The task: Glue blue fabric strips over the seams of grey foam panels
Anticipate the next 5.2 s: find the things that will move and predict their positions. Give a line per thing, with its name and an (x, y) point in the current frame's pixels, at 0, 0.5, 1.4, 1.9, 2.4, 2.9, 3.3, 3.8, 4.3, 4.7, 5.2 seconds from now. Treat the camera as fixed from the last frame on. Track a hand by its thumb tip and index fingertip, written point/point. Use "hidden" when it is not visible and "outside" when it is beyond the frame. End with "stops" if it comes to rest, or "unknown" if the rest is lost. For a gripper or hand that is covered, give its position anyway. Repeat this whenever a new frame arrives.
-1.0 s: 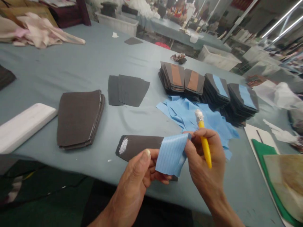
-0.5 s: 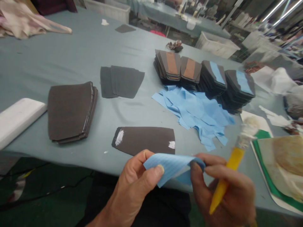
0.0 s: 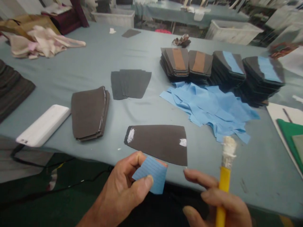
blue ribbed fabric strip: (152, 173) (139, 162) (142, 140) (140, 138) (139, 137) (139, 136) (139, 136) (138, 136) stops
yellow-handled glue brush: (200, 158) (162, 156) (151, 127) (150, 126) (148, 126) stops
left hand: (155, 175)/(160, 171) (137, 162)/(138, 168) (134, 159)/(137, 154) (133, 157)/(137, 154) (133, 157)/(137, 154) (133, 157)/(137, 153) (133, 156)/(137, 153) (125, 151)/(128, 145) (125, 141)/(125, 137) (126, 139)/(126, 136) (127, 140)/(126, 134)

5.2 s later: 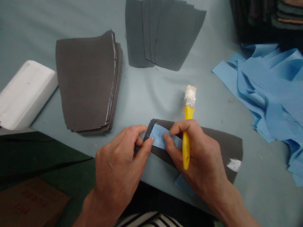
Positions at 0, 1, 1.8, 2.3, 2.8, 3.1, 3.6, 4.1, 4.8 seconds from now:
yellow-handled glue brush: (188, 127) (186, 125) (185, 124) (185, 124) (185, 123) stops
left hand: (145, 139)/(146, 132) (148, 136)/(149, 131) (150, 140)/(151, 132) (153, 143)/(157, 131) (154, 143)/(158, 131) (154, 142)/(157, 130) (155, 142)/(158, 128) (154, 140)/(158, 127) (146, 134)/(150, 121)
right hand: (172, 136)/(174, 139) (169, 130)/(169, 131) (169, 129)/(167, 130) (169, 130)/(168, 129) (168, 130)/(167, 129) (168, 130)/(167, 128) (168, 132)/(167, 129) (168, 132)/(167, 128) (166, 131)/(167, 128)

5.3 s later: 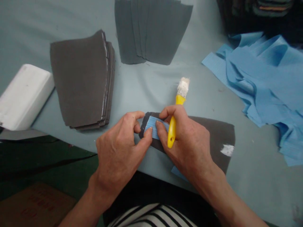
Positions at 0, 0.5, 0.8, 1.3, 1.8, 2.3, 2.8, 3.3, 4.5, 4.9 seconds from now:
blue ribbed fabric strip: (154, 128) (154, 127) (154, 127) (154, 126) (154, 128) (154, 128) (154, 128) (154, 128) (156, 128) (162, 130)
left hand: (142, 129)/(141, 117) (142, 127)/(142, 114) (143, 125)/(141, 113) (144, 127)/(142, 113) (142, 133)/(142, 115) (142, 133)/(143, 116) (141, 132)/(143, 115) (140, 130)/(142, 116) (148, 130)/(153, 120) (148, 131)/(152, 120)
right hand: (160, 123)/(161, 119) (161, 123)/(161, 119) (161, 122)/(161, 120) (161, 123)/(160, 119) (161, 123)/(161, 120) (161, 123)/(161, 120) (161, 123)/(161, 121) (160, 123)/(161, 120) (160, 122)/(160, 119) (173, 132)/(166, 119)

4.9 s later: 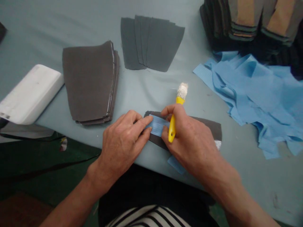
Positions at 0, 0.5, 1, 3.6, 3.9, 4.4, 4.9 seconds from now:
blue ribbed fabric strip: (160, 127) (177, 133) (184, 135) (176, 132) (180, 133) (175, 131) (175, 131)
yellow-handled glue brush: (177, 112) (223, 127) (242, 135) (254, 140) (266, 144) (243, 104) (226, 103)
left hand: (148, 127)/(151, 118) (148, 127)/(151, 118) (149, 127)/(152, 117) (146, 127)/(153, 112) (147, 127)/(150, 114) stops
right hand: (170, 129)/(164, 117) (207, 136)/(204, 126) (217, 137)/(219, 133) (226, 136)/(231, 140) (235, 139)/(239, 144) (211, 111)/(215, 109) (202, 112)/(201, 108)

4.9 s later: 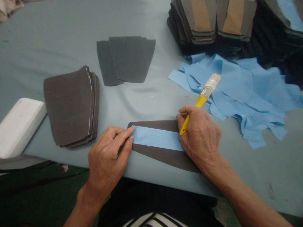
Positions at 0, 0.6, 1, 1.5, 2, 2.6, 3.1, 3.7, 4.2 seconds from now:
yellow-handled glue brush: (199, 104) (196, 103) (196, 104) (197, 103) (197, 104) (195, 103) (195, 105) (283, 130) (258, 147)
left hand: (131, 137)/(133, 127) (127, 138)/(132, 128) (143, 133)/(132, 112) (139, 128)/(129, 110) (136, 126)/(130, 112) (131, 127)/(130, 111) (169, 159)/(154, 128) (166, 162)/(158, 128) (172, 159)/(175, 133)
right hand: (182, 116)/(180, 112) (182, 115)/(179, 110) (181, 115)/(179, 110) (180, 115)/(179, 110) (182, 115)/(180, 110) (181, 115)/(179, 109) (182, 114)/(178, 111) (247, 132)/(249, 128) (230, 144)/(233, 144)

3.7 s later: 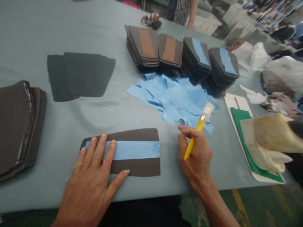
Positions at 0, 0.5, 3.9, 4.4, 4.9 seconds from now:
yellow-handled glue brush: (198, 131) (189, 145) hidden (296, 116) (293, 158)
grey-backed glossy maroon leather piece: (91, 75) (91, 75) (168, 37) (214, 101) (243, 143)
left hand: (124, 175)/(114, 142) (130, 171)/(128, 145) (107, 175)/(110, 170) (154, 163)/(161, 156) (159, 156)/(169, 143)
right hand: (182, 135)/(182, 132) (174, 146)/(173, 146) (225, 8)/(263, 9) unknown

